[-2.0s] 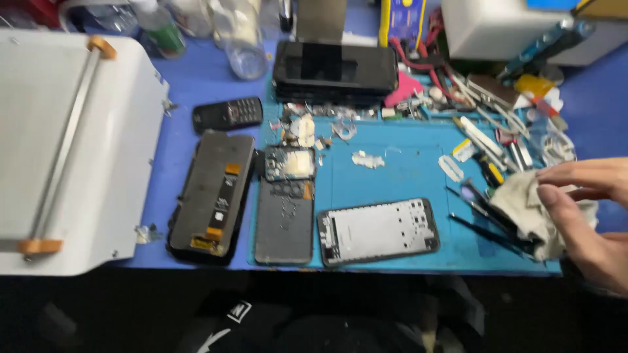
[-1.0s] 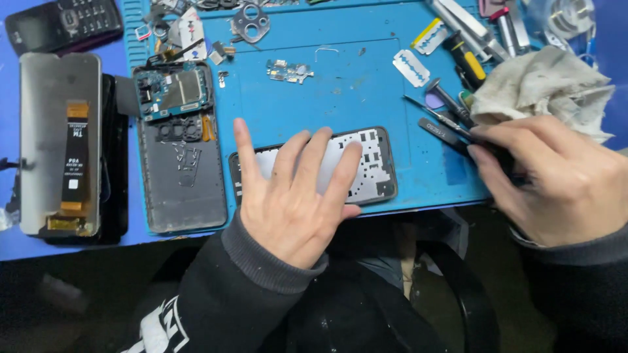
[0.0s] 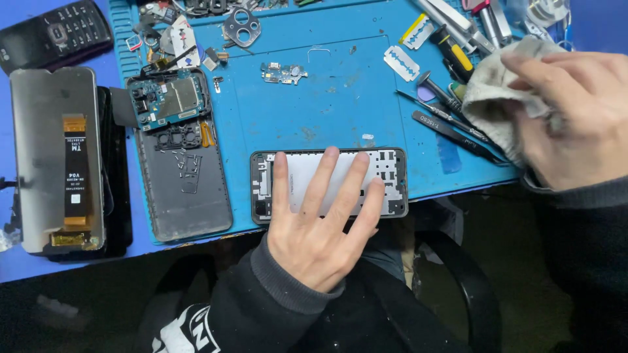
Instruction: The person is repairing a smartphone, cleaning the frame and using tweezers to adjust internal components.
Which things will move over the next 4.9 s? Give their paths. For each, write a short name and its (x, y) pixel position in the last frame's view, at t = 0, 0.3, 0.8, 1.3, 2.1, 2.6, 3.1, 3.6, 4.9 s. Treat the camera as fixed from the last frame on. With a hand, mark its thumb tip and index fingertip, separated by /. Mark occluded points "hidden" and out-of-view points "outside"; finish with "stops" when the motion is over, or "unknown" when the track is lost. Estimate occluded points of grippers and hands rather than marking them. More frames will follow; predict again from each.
phone frame with silver plate: (330, 185) (329, 187) (327, 194) (316, 193) (315, 198) (309, 201) (313, 203) (310, 206) (325, 207)
off-white cloth: (510, 93) (578, 69) (530, 80) stops
toothbrush with white head and black handle: hidden (485, 122) (507, 119) (517, 148) (477, 174) (409, 175) (405, 168) (379, 163) (523, 178)
left hand: (371, 226)/(374, 182) (354, 234)/(363, 206) (351, 228)/(366, 208) (360, 217)/(363, 195) (352, 217)/(359, 201) (351, 220)/(356, 200) (351, 233)/(359, 200) (356, 255)/(356, 224) (351, 225)/(363, 205)
right hand: (524, 115)/(539, 56) (591, 60)/(587, 40) (482, 115)/(471, 99) (491, 143)/(477, 116) (444, 184)/(405, 166) (387, 183)/(355, 168) (383, 184)/(356, 169) (339, 177)/(322, 163) (482, 194)/(462, 181)

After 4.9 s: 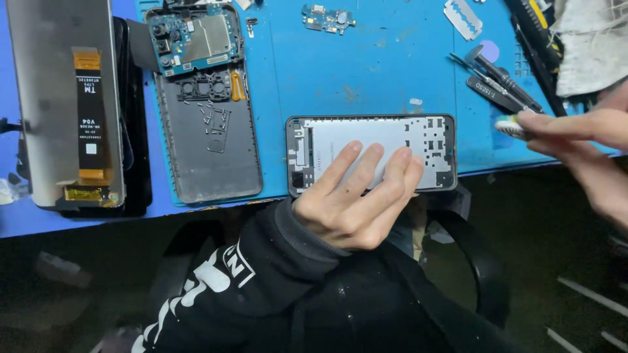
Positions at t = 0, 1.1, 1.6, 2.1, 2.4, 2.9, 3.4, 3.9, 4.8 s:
phone frame with silver plate: (372, 155) (374, 166) (374, 162) (395, 137) (397, 138) (415, 150) (392, 140) (376, 146) (410, 156)
toothbrush with white head and black handle: (564, 139) (520, 117) (509, 121) (544, 95) (561, 101) (547, 142) (412, 201) (486, 167) (573, 64)
left hand: (391, 180)/(407, 157) (398, 199)/(411, 173) (401, 199)/(412, 165) (378, 193)/(356, 106) (380, 186)/(342, 102) (363, 197)/(330, 109) (358, 193)/(310, 162) (352, 192)/(308, 167) (374, 224)/(332, 186)
right hand: (525, 154)/(504, 139) (515, 90)/(515, 61) (491, 91)/(495, 59) (512, 105)/(521, 71) (534, 91)/(543, 70) (518, 141)/(510, 128) (388, 190)/(384, 177) (419, 176)/(420, 173) (542, 110)/(563, 86)

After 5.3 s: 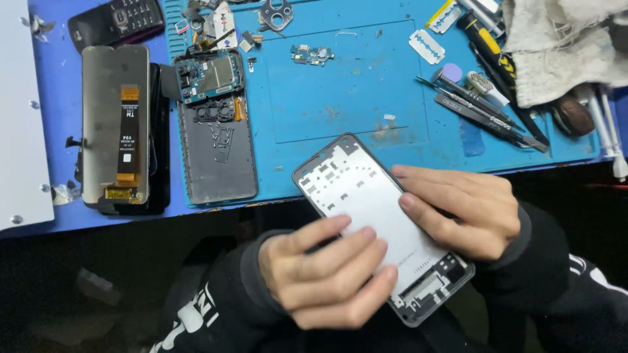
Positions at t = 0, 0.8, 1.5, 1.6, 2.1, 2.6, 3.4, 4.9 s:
phone frame with silver plate: (383, 230) (381, 175) (369, 164) (370, 165) (366, 163) (365, 164) (363, 169) (339, 167)
off-white cloth: (569, 49) (569, 49) (579, 32) outside outside outside outside hidden
metal scalpel: hidden hidden hidden hidden hidden hidden (596, 66) (513, 173)
left hand: (362, 279)/(381, 270) (371, 206)/(388, 185) (363, 197)/(385, 176) (364, 200)/(385, 178) (365, 197)/(382, 178) (363, 200)/(381, 181) (359, 201)/(378, 183) (372, 186)/(382, 168)
right hand: (419, 212)/(405, 192) (500, 126)/(510, 104) (599, 24)/(613, 11) outside outside (542, 59)/(553, 53) (601, 59)/(621, 49) (502, 183)/(504, 161)

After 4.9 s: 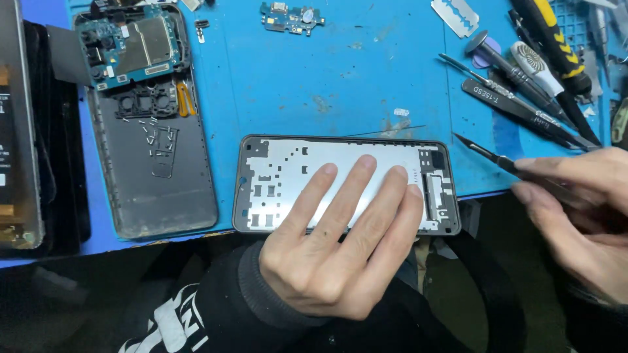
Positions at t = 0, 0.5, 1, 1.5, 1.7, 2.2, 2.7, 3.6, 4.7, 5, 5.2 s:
metal scalpel: (545, 181) (555, 192) (536, 192) (578, 234) (571, 223) (570, 219) (496, 246) (484, 247) (489, 249) (500, 245) (507, 235)
left hand: (393, 215)/(408, 191) (396, 208)/(405, 187) (407, 217)/(412, 184) (402, 216)/(408, 184) (403, 215)/(410, 181) (406, 222)/(415, 182) (403, 211)/(405, 176) (404, 205)/(403, 171) (404, 208)/(404, 171) (402, 208)/(402, 173) (400, 214)/(401, 175)
right hand: (530, 193)/(535, 166) (557, 225)/(545, 196) (520, 215)/(517, 197) (527, 204)/(529, 230) (546, 177)/(544, 204) (512, 179)/(535, 170) (466, 191)/(470, 179) (461, 195)/(463, 180) (464, 195)/(459, 184) (471, 189)/(465, 181) (475, 190)/(474, 170)

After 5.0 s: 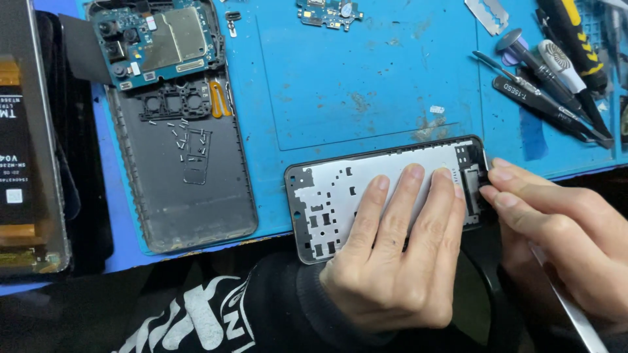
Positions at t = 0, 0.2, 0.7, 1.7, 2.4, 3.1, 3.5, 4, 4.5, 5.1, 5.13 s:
phone frame with silver plate: (388, 198) (387, 199) (390, 196) (400, 211) (387, 201) (373, 196) (377, 195) stops
metal scalpel: (537, 253) (541, 242) (556, 240) (533, 207) (522, 190) (531, 221) (519, 212) (522, 209) (506, 202) (498, 199) (497, 196)
left hand: (446, 220)/(446, 183) (444, 226)/(446, 185) (443, 222)/(447, 190) (433, 251)/(450, 216) (434, 255)/(447, 220) (417, 235)/(427, 199) (420, 237)/(433, 202) (428, 246)/(431, 207) (429, 250)/(425, 213) (424, 259)/(417, 212) (425, 259)/(418, 212)
right hand: (503, 195)/(499, 188) (504, 195)/(508, 176) (508, 207)/(512, 183) (522, 206)/(496, 187) (516, 213)/(482, 180) (500, 202)/(468, 179) (496, 202)/(461, 182) (495, 185)/(466, 170) (477, 192)/(443, 173) (465, 187)/(433, 169) (462, 180)/(429, 164)

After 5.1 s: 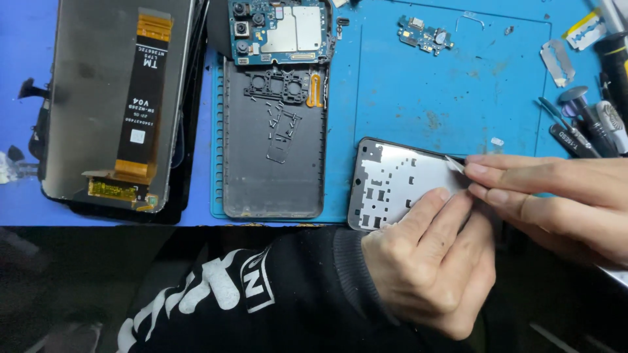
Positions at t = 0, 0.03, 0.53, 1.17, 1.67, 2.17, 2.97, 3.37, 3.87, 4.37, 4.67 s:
phone frame with silver plate: (432, 196) (433, 196) (427, 197) (430, 199) (434, 197) (441, 194) (468, 196) (467, 196) (462, 198) stops
metal scalpel: (545, 227) (541, 225) (504, 213) (512, 211) (579, 223) (608, 207) (589, 237) (579, 237) (612, 236) (606, 233) (594, 233)
left hand: (471, 268)/(476, 222) (472, 269)/(476, 222) (471, 271)/(468, 225) (467, 282)/(458, 234) (471, 273)/(473, 227) (480, 262)/(489, 226) (507, 252)/(525, 223) (512, 247)/(525, 223) (497, 254)/(513, 229) (503, 247)/(515, 226) (487, 252)/(512, 224)
right hand: (511, 211)/(481, 187) (507, 204)/(476, 183) (461, 199)/(443, 169) (481, 178)/(446, 162) (544, 205)/(521, 182) (608, 193)/(608, 186) (553, 215)/(538, 209) (555, 208)/(533, 203) (567, 217)/(575, 213) (559, 222)/(567, 217) (549, 231)/(546, 213)

